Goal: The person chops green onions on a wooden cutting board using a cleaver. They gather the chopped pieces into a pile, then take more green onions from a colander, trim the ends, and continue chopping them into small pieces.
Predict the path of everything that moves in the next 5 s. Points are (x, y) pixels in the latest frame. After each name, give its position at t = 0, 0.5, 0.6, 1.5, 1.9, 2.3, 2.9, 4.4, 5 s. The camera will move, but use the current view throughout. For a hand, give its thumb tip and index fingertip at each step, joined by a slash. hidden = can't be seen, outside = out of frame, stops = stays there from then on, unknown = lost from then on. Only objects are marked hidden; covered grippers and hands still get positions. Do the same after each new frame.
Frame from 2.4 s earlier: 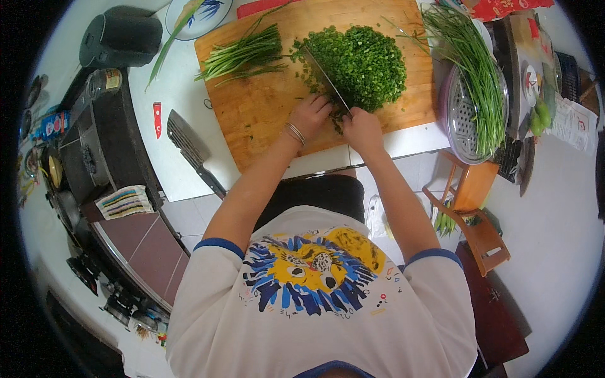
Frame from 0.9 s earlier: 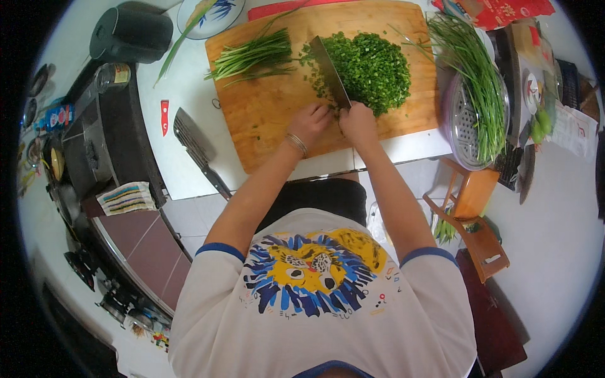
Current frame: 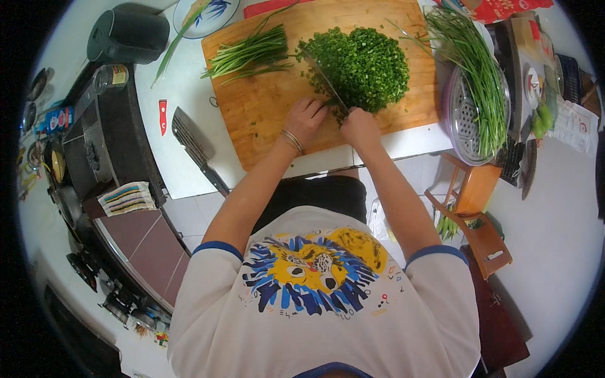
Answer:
steel cleaver: (327, 80) (328, 76) (326, 65) (328, 79) (314, 64) (330, 83) (327, 65) (326, 64) (313, 81)
right hand: (346, 123)/(350, 121) (347, 116)/(351, 116) (345, 105)/(350, 106) (348, 116)/(352, 117) (336, 105)/(340, 106) (351, 120)/(356, 122) (345, 104)/(349, 106) (345, 101)/(349, 103) (340, 116)/(342, 116)

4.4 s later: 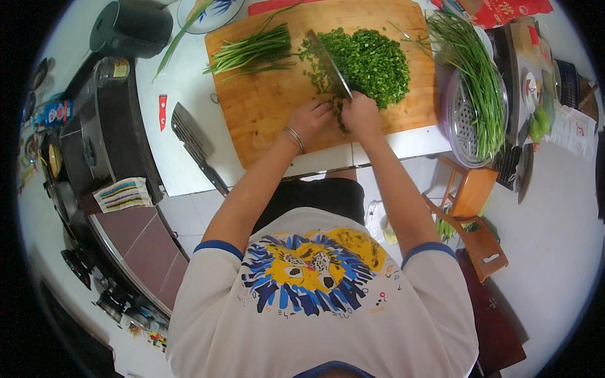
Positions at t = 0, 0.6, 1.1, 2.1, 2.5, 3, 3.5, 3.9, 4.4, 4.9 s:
steel cleaver: (328, 64) (315, 80) (325, 98) (292, 92) (320, 103) (322, 92) (393, 64) (331, 114) (334, 85) (338, 83)
left hand: (323, 118)/(330, 111) (319, 119)/(324, 110) (318, 122)/(323, 113) (317, 130)/(321, 120) (315, 136)/(321, 124) (315, 136)/(319, 125) (302, 115)/(302, 104) (282, 111)/(281, 102) (271, 58)/(256, 36) (245, 19)/(236, 18)
right hand: (346, 101)/(350, 103) (341, 117)/(343, 116) (350, 127)/(354, 128) (330, 114)/(329, 111) (348, 123)/(350, 120) (339, 112)/(342, 111) (389, 105)/(390, 109) (363, 140)/(367, 140) (363, 116)/(365, 115) (360, 120)/(364, 120)

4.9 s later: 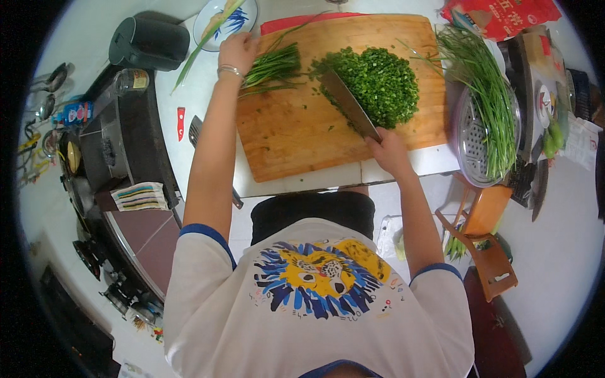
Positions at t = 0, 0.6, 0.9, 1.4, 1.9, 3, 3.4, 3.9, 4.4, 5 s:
bunch of green onion stalks: (268, 65) (267, 81) (281, 119) (285, 123) (285, 123) (285, 122) (282, 122) (301, 126) stops
single thin green onion stalk: (291, 29) (299, 42) (307, 69) (308, 66) (281, 81) hidden hidden hidden hidden hidden
left hand: (258, 38)/(250, 36) (269, 93)/(264, 70) (287, 132)/(278, 110) (286, 93)/(279, 91) (271, 86)/(274, 80) (283, 122)/(278, 115) (304, 124)/(298, 97) (324, 121)/(321, 100) (332, 126)/(320, 98) (336, 128)/(321, 98)
right hand: (369, 139)/(373, 140) (364, 140)/(368, 140) (363, 144)/(367, 145) (365, 147)/(369, 149) (365, 148)/(369, 149) (360, 146)/(363, 147) (354, 144)/(358, 146) (360, 141)/(367, 143) stops

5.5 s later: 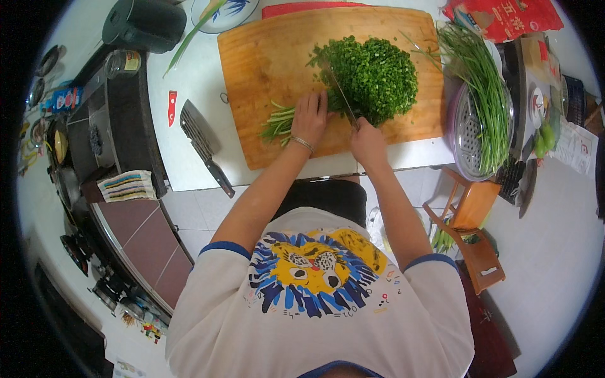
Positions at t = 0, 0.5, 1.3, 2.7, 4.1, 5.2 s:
steel cleaver: (341, 93) (343, 67) (341, 74) (333, 90) (325, 91) (326, 84)
left hand: (329, 114)/(324, 92) (331, 114)/(327, 94) (331, 116)/(327, 93) (326, 116)/(325, 110) (321, 126)/(323, 118) (321, 124)/(323, 116)
right hand: (354, 129)/(357, 129) (354, 105)/(358, 106) (352, 113)/(355, 114) (349, 128)/(352, 129) (345, 129)/(347, 128) (342, 123)/(345, 123)

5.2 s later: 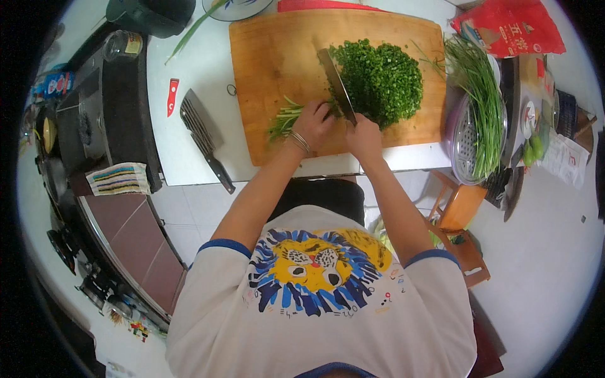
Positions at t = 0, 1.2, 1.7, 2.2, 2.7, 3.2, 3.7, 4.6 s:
steel cleaver: (336, 84) (346, 88) (334, 97) (328, 97) (330, 96) (330, 81) (317, 88) (316, 95)
left hand: (328, 124)/(331, 116) (325, 123)/(328, 113) (317, 124)/(320, 115) stops
right hand: (349, 123)/(351, 124) (354, 128)/(355, 131) (346, 134)/(351, 140) (345, 133)/(345, 134) (346, 132)/(349, 136) (342, 119)/(345, 123) (336, 129)/(339, 127) (335, 134)/(339, 134)

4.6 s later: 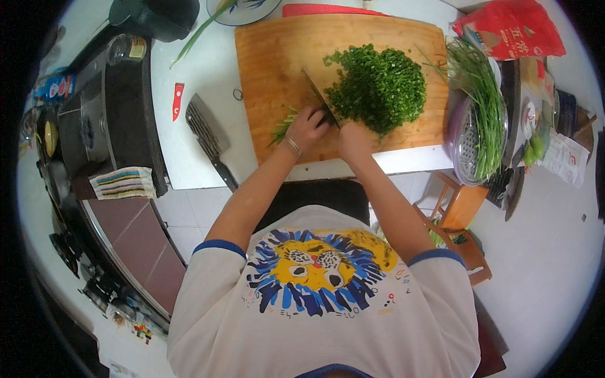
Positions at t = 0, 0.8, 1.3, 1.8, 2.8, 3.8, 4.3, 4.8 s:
steel cleaver: (321, 98) (348, 85) (348, 95) (350, 95) (328, 83) (345, 105) (339, 80) (342, 104)
bunch of green onion stalks: (297, 123) (308, 118) (311, 115) (320, 115) (314, 123) stops
left hand: (321, 129)/(325, 123) (334, 121)/(340, 115) (340, 121)/(344, 112) (334, 127)/(337, 114) (332, 128)/(337, 118) (330, 125)/(338, 115) (330, 127)/(336, 118) (331, 127)/(335, 119)
right hand: (341, 137)/(344, 137) (364, 121)/(368, 124) (362, 129)/(366, 133) (364, 130)/(368, 137) (350, 121)/(352, 118) (359, 138)/(364, 139) (352, 119)/(356, 119) (357, 139)/(361, 138)

